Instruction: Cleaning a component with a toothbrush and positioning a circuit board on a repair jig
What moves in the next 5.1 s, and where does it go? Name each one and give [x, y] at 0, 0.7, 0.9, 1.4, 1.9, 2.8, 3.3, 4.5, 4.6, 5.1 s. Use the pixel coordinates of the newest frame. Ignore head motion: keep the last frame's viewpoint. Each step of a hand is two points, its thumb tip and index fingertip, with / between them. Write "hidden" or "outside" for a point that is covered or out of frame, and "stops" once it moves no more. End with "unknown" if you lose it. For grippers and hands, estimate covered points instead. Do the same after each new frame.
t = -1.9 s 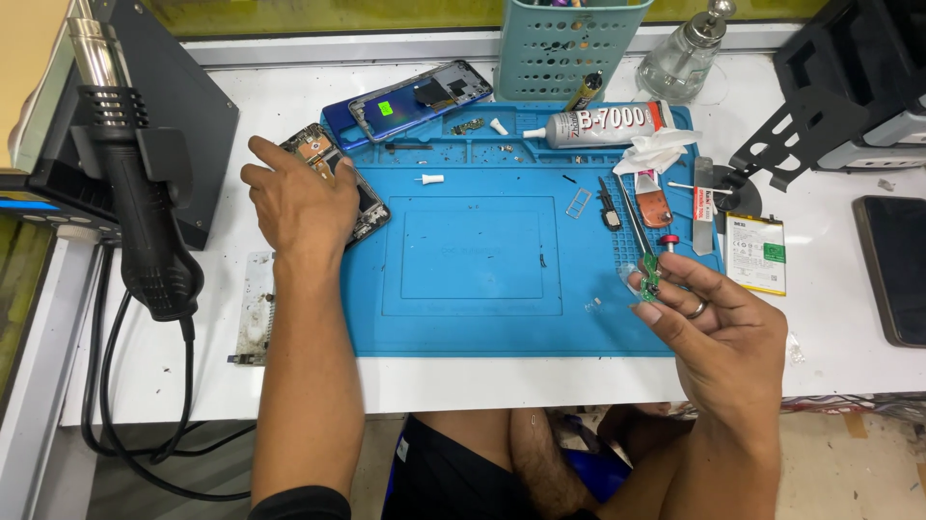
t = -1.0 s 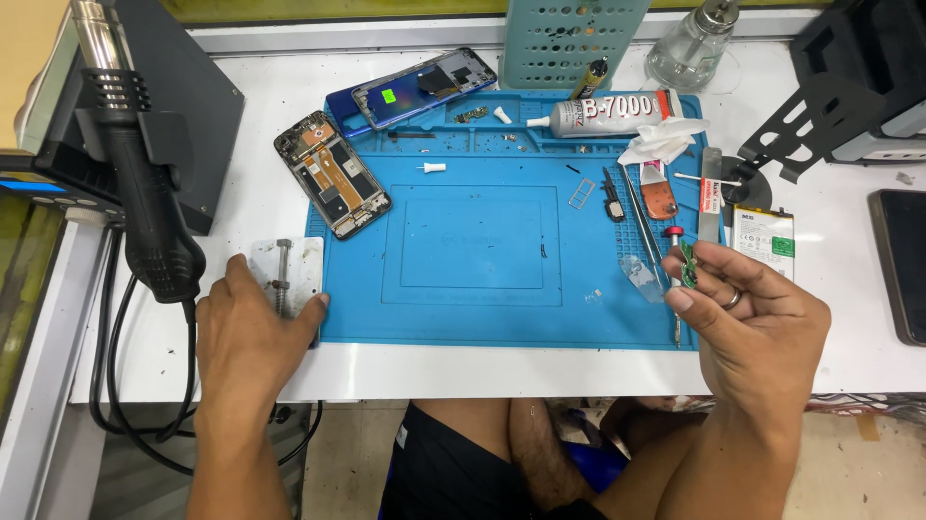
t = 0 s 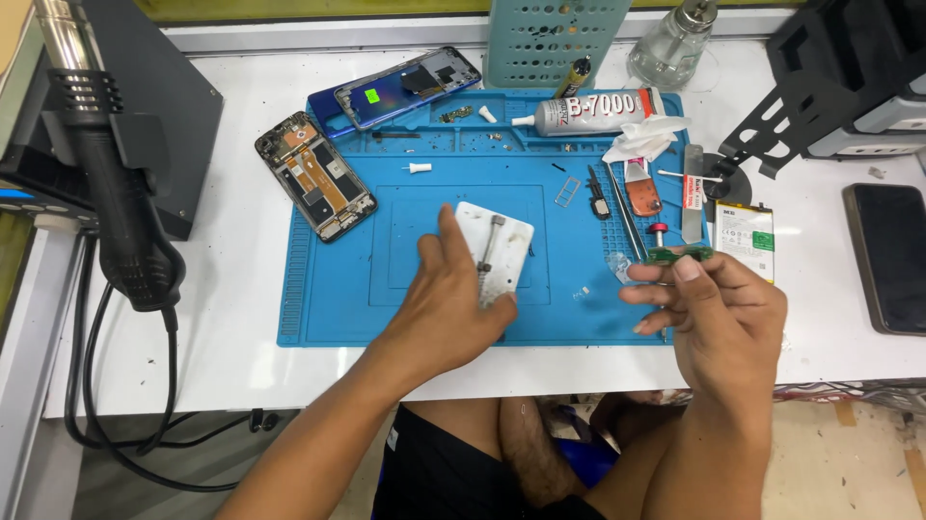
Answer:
white metal repair jig: [492, 256] [491, 285] [496, 284] [522, 271] [524, 266] [524, 266] [524, 266] [514, 265] stops
small green circuit board: [677, 256] [624, 265] [620, 266] [612, 280] [546, 304] [559, 304] [558, 283] [542, 294] stops
left hand: [516, 298]/[445, 206] [486, 357]/[464, 252] [488, 350]/[475, 238] [520, 340]/[506, 237] [563, 280]/[541, 287] [514, 315]/[536, 302] [521, 309]/[540, 298] [484, 318]/[466, 326] [483, 318]/[466, 324] [486, 320]/[485, 321]
right hand: [681, 260]/[668, 280] [647, 268]/[630, 287] [642, 271]/[631, 283] [626, 278]/[628, 293] [561, 281]/[567, 302] [574, 313]/[572, 290] [581, 294]/[573, 284] [545, 330]/[550, 294] stops

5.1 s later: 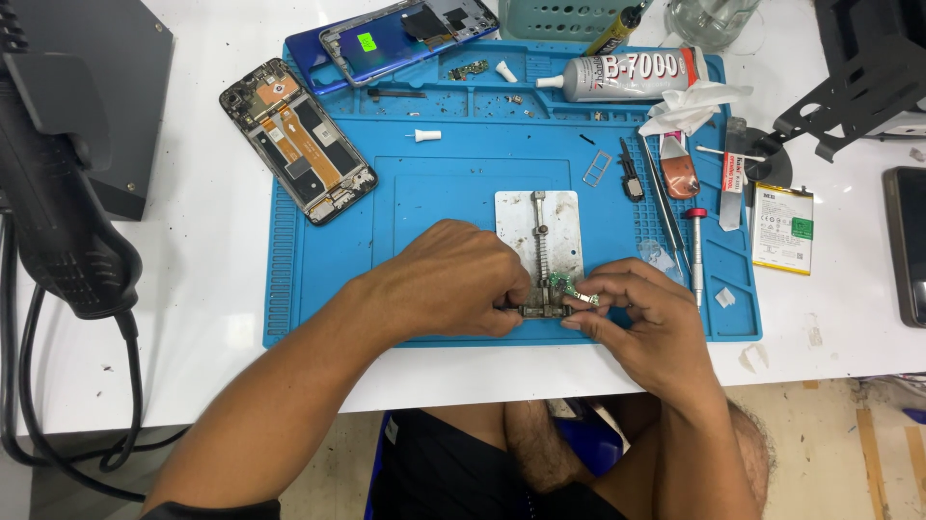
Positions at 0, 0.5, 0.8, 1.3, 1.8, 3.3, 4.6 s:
small green circuit board: [570, 289] [571, 289] [571, 289] [570, 288] [571, 288] [572, 289] [548, 283]
left hand: [505, 313]/[504, 314] [509, 314]/[501, 315] [512, 313]/[505, 315] [517, 312]/[503, 318] [520, 311]/[505, 319] [524, 314]/[523, 310] [522, 271]/[531, 285]

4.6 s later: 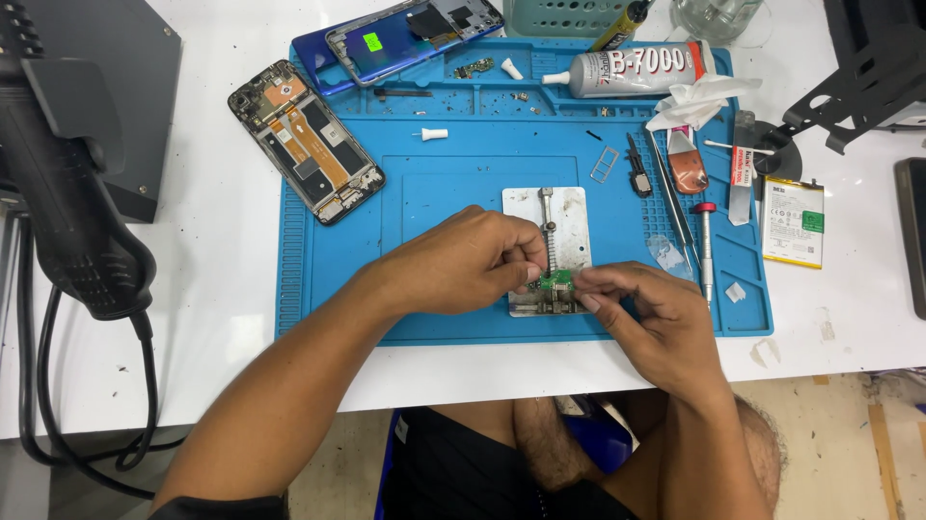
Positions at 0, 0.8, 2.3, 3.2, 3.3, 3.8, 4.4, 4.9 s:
left hand: [531, 268]/[540, 281] [536, 254]/[550, 273] [543, 261]/[558, 279] [531, 282]/[543, 287] [531, 283]/[543, 288] [542, 283]/[549, 293] stops
right hand: [585, 298]/[582, 270] [589, 300]/[587, 272] [597, 274]/[583, 265] [587, 286]/[576, 269] [585, 298]/[579, 275] [578, 318]/[580, 298] [570, 318]/[574, 301] [569, 318]/[573, 302]

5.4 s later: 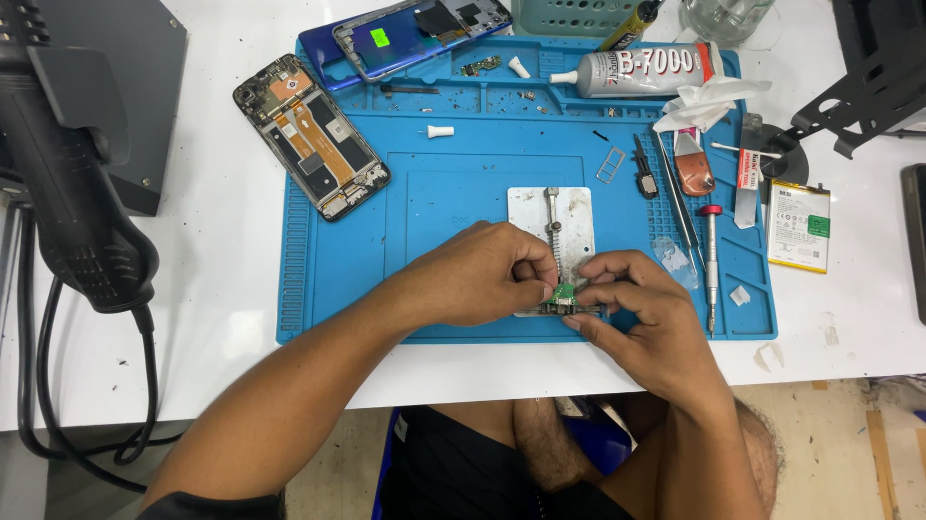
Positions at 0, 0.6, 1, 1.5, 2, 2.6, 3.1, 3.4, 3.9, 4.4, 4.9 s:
left hand: [541, 290]/[548, 300] [544, 295]/[546, 305] [541, 293]/[547, 305] [546, 295]/[547, 305] [542, 293]/[546, 304] [547, 298]/[544, 307] [549, 299]/[544, 307] [548, 298]/[545, 308] [548, 296]/[543, 308] [568, 317]/[550, 231] [536, 324]/[559, 221]
right hand: [570, 318]/[576, 303] [563, 325]/[578, 296] [542, 314]/[578, 270] [545, 318]/[576, 275] [570, 326]/[577, 295] [559, 326]/[567, 268] [555, 319]/[559, 274] stops

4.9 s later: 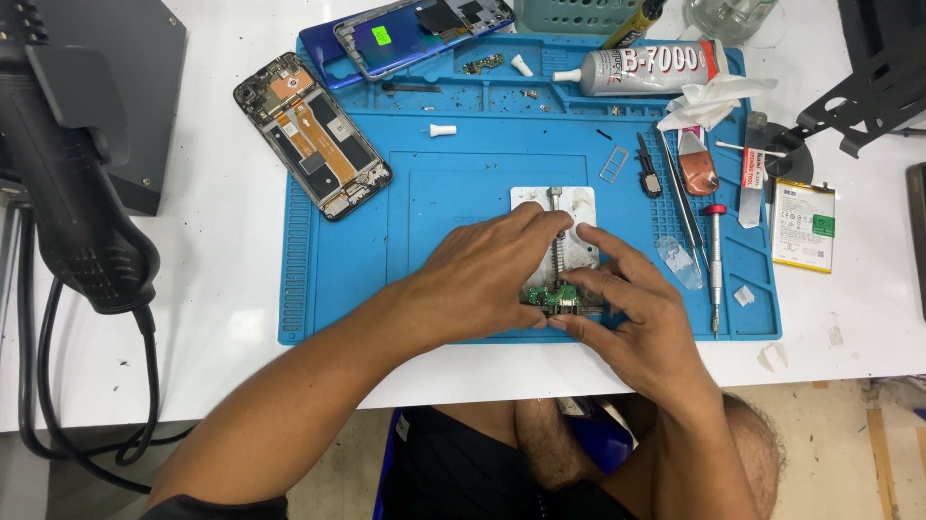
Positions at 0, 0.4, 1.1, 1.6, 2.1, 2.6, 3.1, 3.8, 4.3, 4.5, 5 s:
left hand: [539, 324]/[563, 221] [543, 322]/[568, 224] [543, 319]/[571, 241] [535, 311]/[561, 217] [531, 313]/[553, 212] [531, 322]/[541, 188] [533, 327]/[539, 183] [548, 327]/[568, 194] [560, 248]/[545, 268] stops
right hand: [558, 316]/[563, 275] [557, 327]/[596, 217] [555, 321]/[587, 245] [583, 265]/[560, 251] [571, 261]/[561, 258] [574, 255]/[566, 260] [572, 252]/[568, 259] [602, 261]/[607, 273] [684, 306]/[684, 314] [655, 313]/[661, 321] [635, 321]/[647, 333]

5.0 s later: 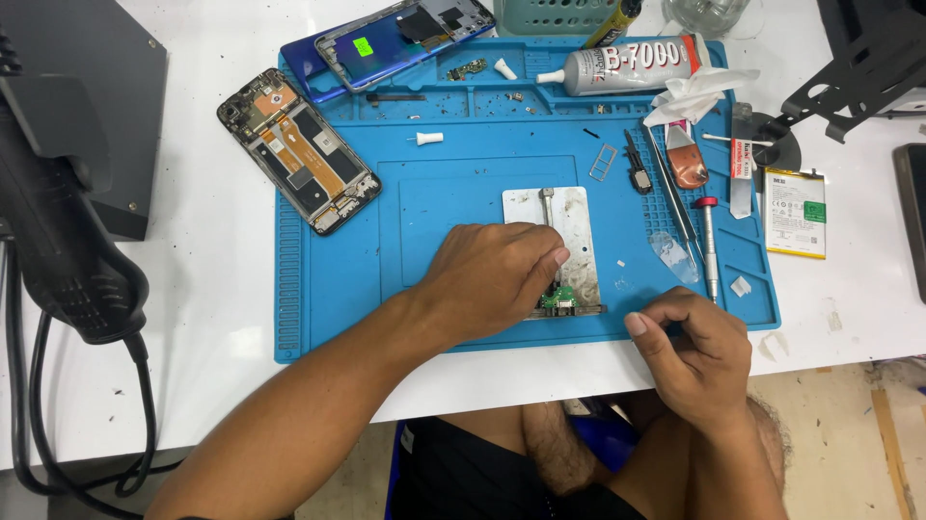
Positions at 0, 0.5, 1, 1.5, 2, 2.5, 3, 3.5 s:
left hand: [556, 251]/[543, 269] [563, 256]/[554, 270] [564, 283]/[562, 284] [567, 281]/[563, 286] [569, 281]/[563, 287] [558, 270]/[543, 276] [557, 243]/[533, 264] [561, 255]/[534, 274]
right hand: [633, 317]/[646, 329] [628, 316]/[637, 331] [638, 310]/[643, 326] [656, 308]/[658, 326] [654, 305]/[659, 324] [652, 310]/[659, 327] [652, 259]/[661, 273] outside

